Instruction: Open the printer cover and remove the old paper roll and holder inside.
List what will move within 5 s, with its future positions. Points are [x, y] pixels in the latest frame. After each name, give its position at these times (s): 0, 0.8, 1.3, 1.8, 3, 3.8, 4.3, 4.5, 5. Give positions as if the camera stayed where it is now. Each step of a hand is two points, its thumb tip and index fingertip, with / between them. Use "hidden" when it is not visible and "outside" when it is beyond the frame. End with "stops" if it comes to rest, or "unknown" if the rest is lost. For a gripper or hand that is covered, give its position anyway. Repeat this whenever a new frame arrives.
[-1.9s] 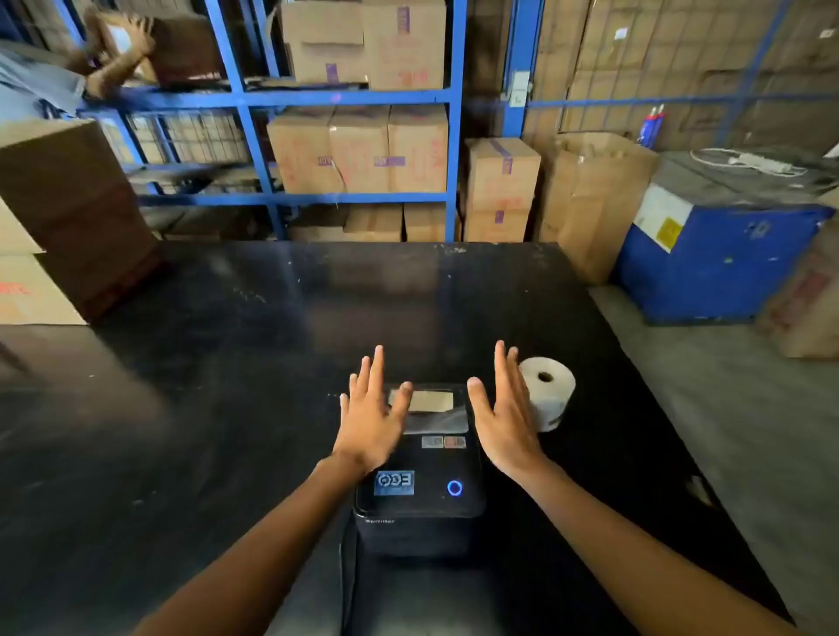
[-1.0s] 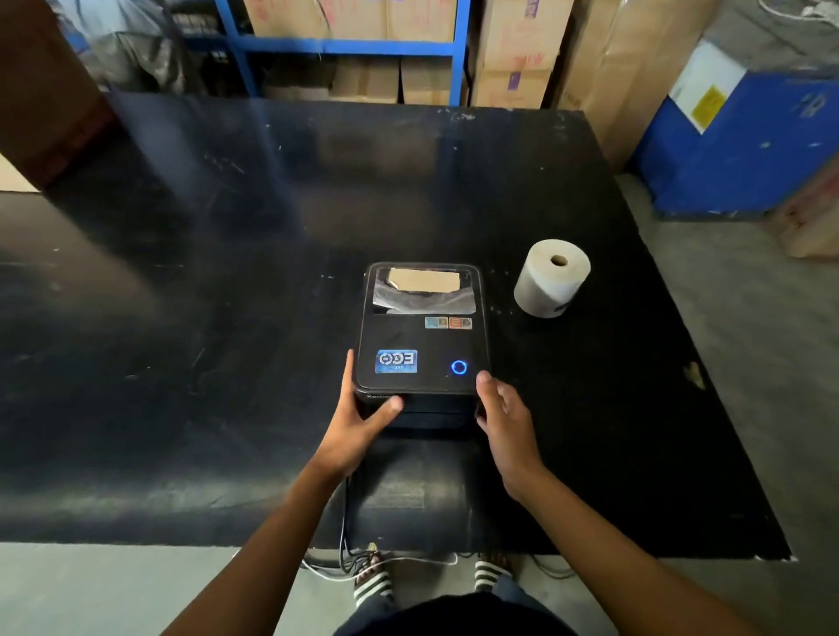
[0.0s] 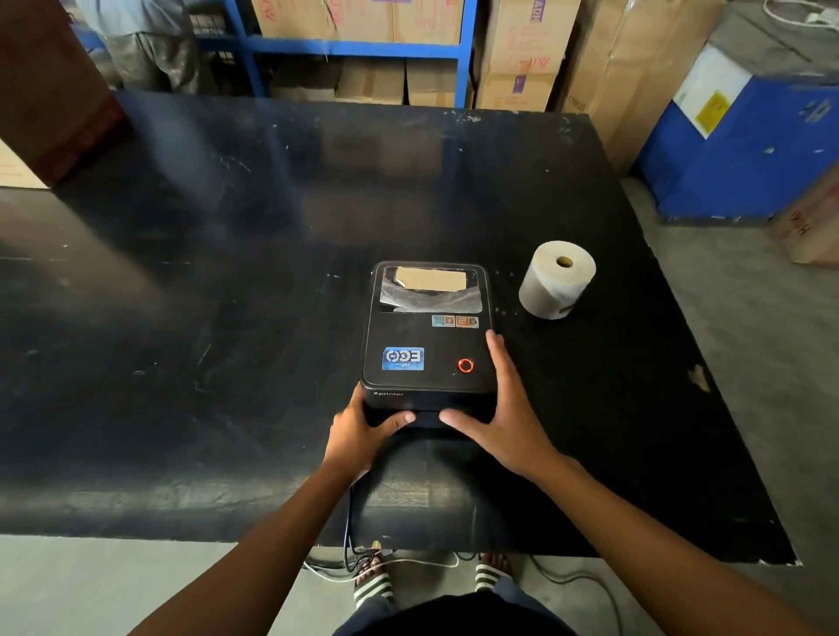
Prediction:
black label printer cover: [429, 330] [427, 225] [433, 203] stops
empty brown cardboard core: hidden [429, 315] [429, 315] [428, 316] [608, 307] [592, 333] [561, 375] [565, 383] [568, 380]
black roll holder spindle: hidden hidden hidden [428, 318] [591, 307] [581, 341] [605, 346] [610, 351] [604, 347]
flat black holder guide plate: hidden hidden hidden [467, 314] [645, 320] [618, 351] [651, 369] [656, 373] [642, 369]
flat black holder guide plate: hidden hidden hidden [392, 315] hidden hidden hidden hidden [530, 383]
left hand: [413, 415]/[383, 382] [413, 412]/[368, 367] [374, 424]/[372, 371] [388, 327]/[386, 299] [546, 373]/[535, 349] [587, 322]/[583, 322] [575, 358]/[552, 362] [576, 367]/[546, 350] [627, 343]/[614, 358]
right hand: [446, 408]/[488, 335] [472, 188]/[487, 195] [498, 258]/[509, 241] [469, 322]/[469, 309] [651, 322]/[640, 315] [623, 356]/[608, 347] [651, 372]/[646, 363] [656, 377]/[652, 368] [644, 371]/[628, 362]

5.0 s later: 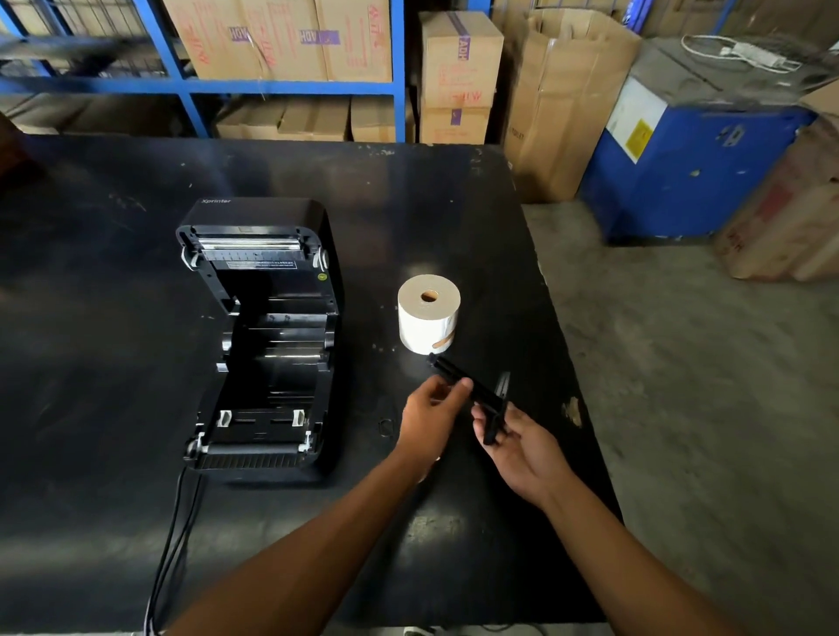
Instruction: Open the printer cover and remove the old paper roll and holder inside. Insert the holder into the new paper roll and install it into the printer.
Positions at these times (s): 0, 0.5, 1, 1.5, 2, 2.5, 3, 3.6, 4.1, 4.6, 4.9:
white paper roll: [429, 313] [429, 313] [429, 313] [429, 313] [435, 314] [419, 318] [409, 320] [345, 345] [324, 353] [319, 362] [321, 367]
black roll holder spindle: [468, 384] [421, 349] [475, 442] [477, 455] stops
flat black holder guide plate: [497, 408] [503, 400] [510, 428] [513, 416] hidden hidden hidden hidden hidden hidden hidden
brown tape strip: [442, 341] [442, 341] [442, 341] [442, 341] [441, 332] [440, 322] [421, 322] [349, 348] [325, 364] [315, 383] [315, 384]
left hand: [469, 383]/[464, 398] [416, 343]/[425, 358] [480, 421]/[467, 405] [481, 394]/[464, 373] [470, 314]/[429, 269] [429, 294]/[397, 279] [394, 269]/[409, 297] [327, 302]/[333, 306] [302, 312]/[305, 313] [299, 320]/[302, 323] [300, 325]/[301, 329]
right hand: [499, 410]/[483, 401] [502, 383]/[493, 384] [496, 421]/[503, 418] [501, 415]/[502, 408] [463, 351]/[452, 321] [453, 300]/[454, 291] [430, 270]/[425, 265] [361, 339]/[355, 318] [338, 360]/[324, 336] [329, 373]/[330, 363] [338, 372]/[326, 352]

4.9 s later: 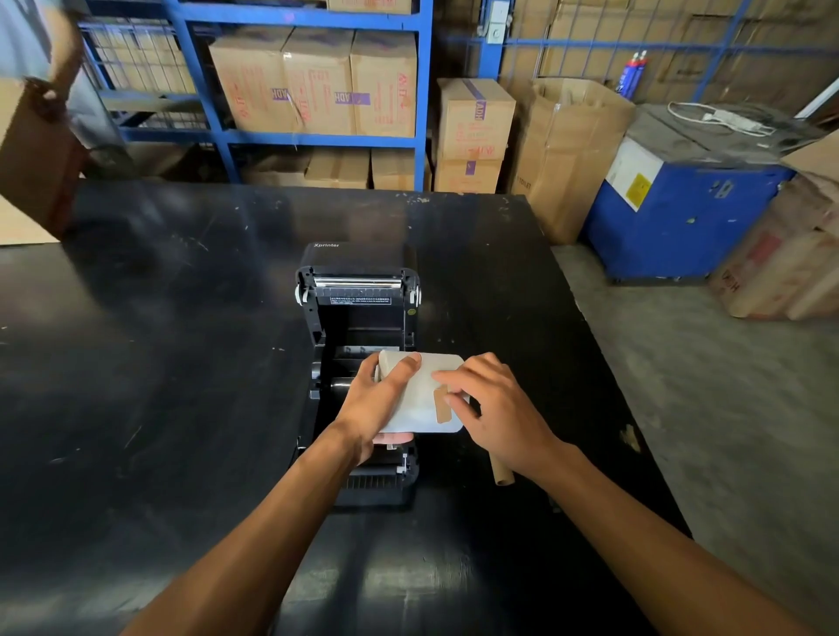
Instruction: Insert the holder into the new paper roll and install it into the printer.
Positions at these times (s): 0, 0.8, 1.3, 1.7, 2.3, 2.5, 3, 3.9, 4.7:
white paper roll: [421, 392] [405, 389] [400, 412] [406, 413] [407, 409] [405, 404] [396, 392] [409, 419] [414, 414]
black roll holder spindle: [547, 478] [547, 478] [547, 478] [547, 478] [544, 457] [536, 422] [480, 397] [453, 425] [450, 403]
brown tape strip: [443, 404] [440, 413] [464, 562] stops
left hand: [415, 353]/[404, 358] [400, 353]/[385, 356] [388, 377]/[379, 378] [391, 379]/[386, 380] [388, 374]/[395, 387] [385, 371]/[396, 388] [370, 358]/[387, 375] [397, 378]/[403, 390] [389, 381]/[405, 397]
right hand: [449, 395]/[438, 377] [450, 390]/[443, 389] [464, 542]/[459, 544] [468, 513]/[469, 503] [534, 476]/[542, 450] [538, 432]/[544, 419] [505, 396]/[484, 386] [480, 379]/[467, 377] [550, 438]/[560, 419]

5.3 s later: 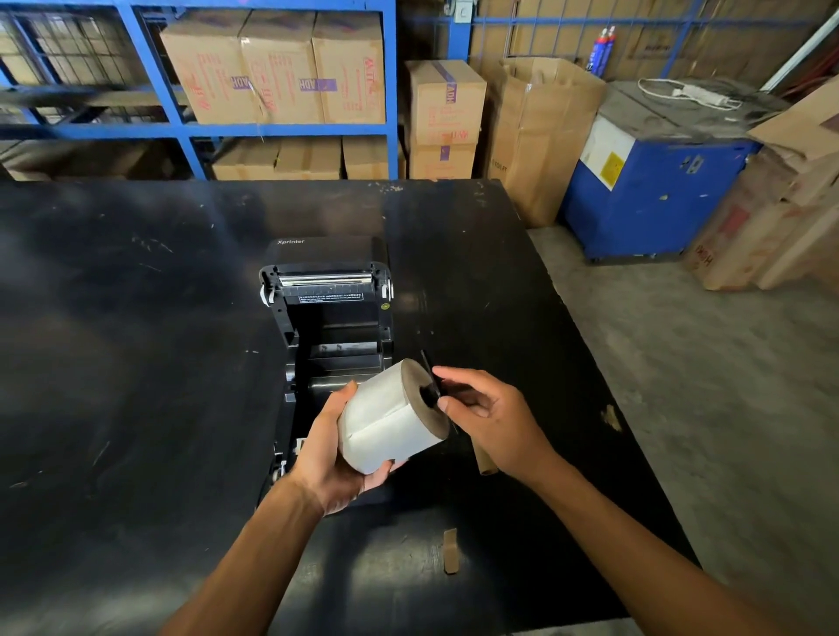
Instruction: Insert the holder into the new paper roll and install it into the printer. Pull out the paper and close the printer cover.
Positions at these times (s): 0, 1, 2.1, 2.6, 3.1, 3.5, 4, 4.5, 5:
white paper roll: [392, 417] [476, 387] [548, 402] [519, 386] [494, 381] [427, 374] [344, 368] [335, 380] [335, 386]
black roll holder spindle: [425, 397] [444, 384] [533, 389] [488, 367] [458, 368] hidden hidden hidden hidden
flat black holder guide plate: hidden hidden [455, 372] [498, 361] [464, 364] [380, 378] [301, 374] hidden hidden
left hand: [362, 385]/[392, 405] [440, 336]/[460, 349] [466, 394]/[447, 367] [501, 381]/[492, 354] [468, 384]/[460, 357] [411, 371]/[394, 363] [329, 395]/[319, 362] [319, 402]/[300, 370] [316, 403]/[291, 377]
right hand: [442, 401]/[436, 369] [519, 375]/[501, 374] [595, 402]/[562, 396] [558, 382]/[526, 380] [532, 376]/[508, 373] [454, 364]/[460, 355] [368, 381]/[381, 357] [353, 406]/[370, 378] [354, 405]/[368, 381]

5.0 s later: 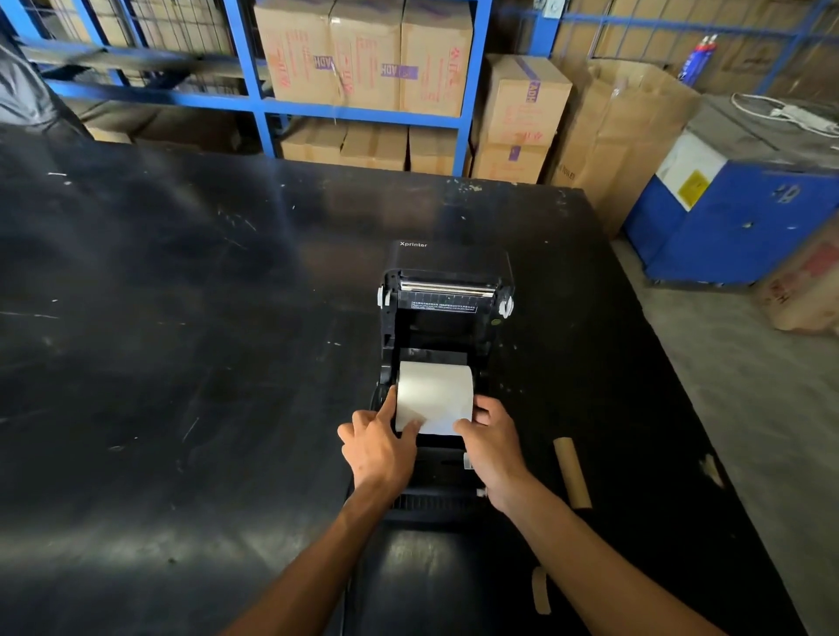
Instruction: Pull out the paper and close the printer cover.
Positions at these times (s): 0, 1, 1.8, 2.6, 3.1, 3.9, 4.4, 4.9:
white paper roll: [434, 397] [449, 400] [445, 407] [448, 411] [449, 412] [451, 414] [450, 416] [451, 423]
left hand: [414, 412]/[387, 381] [412, 419]/[408, 429] [408, 432]/[400, 435] [421, 432]/[403, 448] [420, 433]/[405, 433] [410, 434]/[399, 437] [417, 438]/[396, 446] [397, 431]/[384, 434]
right hand: [456, 422]/[467, 396] [465, 412]/[465, 423] [463, 439]/[465, 435] [465, 437]/[462, 437] [465, 437]/[465, 451] [460, 444]/[464, 449] [466, 446]/[466, 447] [456, 471]/[453, 475]

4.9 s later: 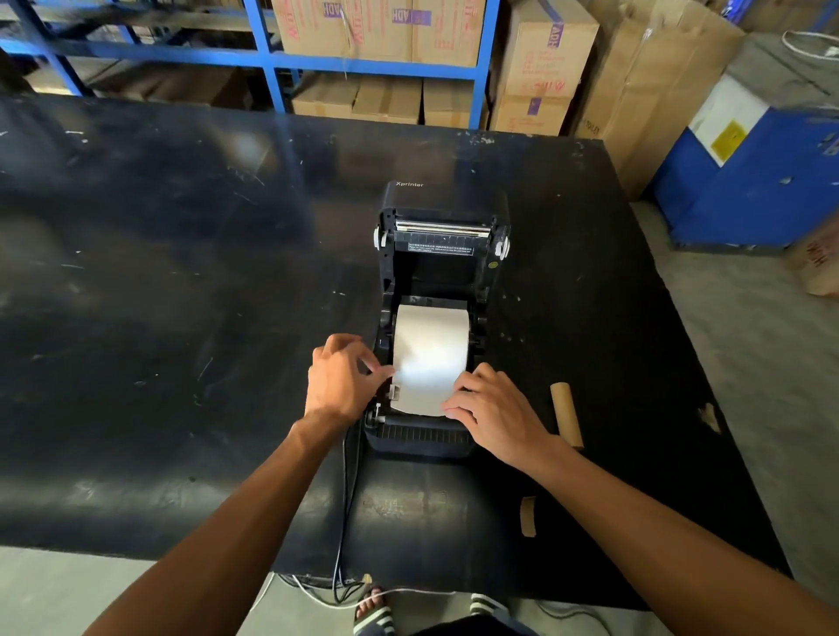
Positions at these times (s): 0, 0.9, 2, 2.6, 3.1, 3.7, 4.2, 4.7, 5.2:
black label printer cover: [443, 227] [443, 227] [443, 227] [440, 232] [435, 312] [430, 355] stops
white paper roll: [431, 344] [424, 360] [422, 365] [422, 365] [422, 365] hidden hidden hidden hidden
left hand: [393, 370]/[382, 372] [398, 467]/[403, 468] [376, 412]/[367, 381] [377, 417]/[367, 391] [358, 379]/[398, 389] [364, 388]/[401, 389] [370, 399]/[397, 406] stops
right hand: [449, 406]/[447, 411] [446, 471]/[448, 471] [468, 366]/[469, 376] [499, 206]/[506, 224] [518, 305]/[514, 296] [474, 391]/[498, 353] [464, 406]/[472, 379] stops

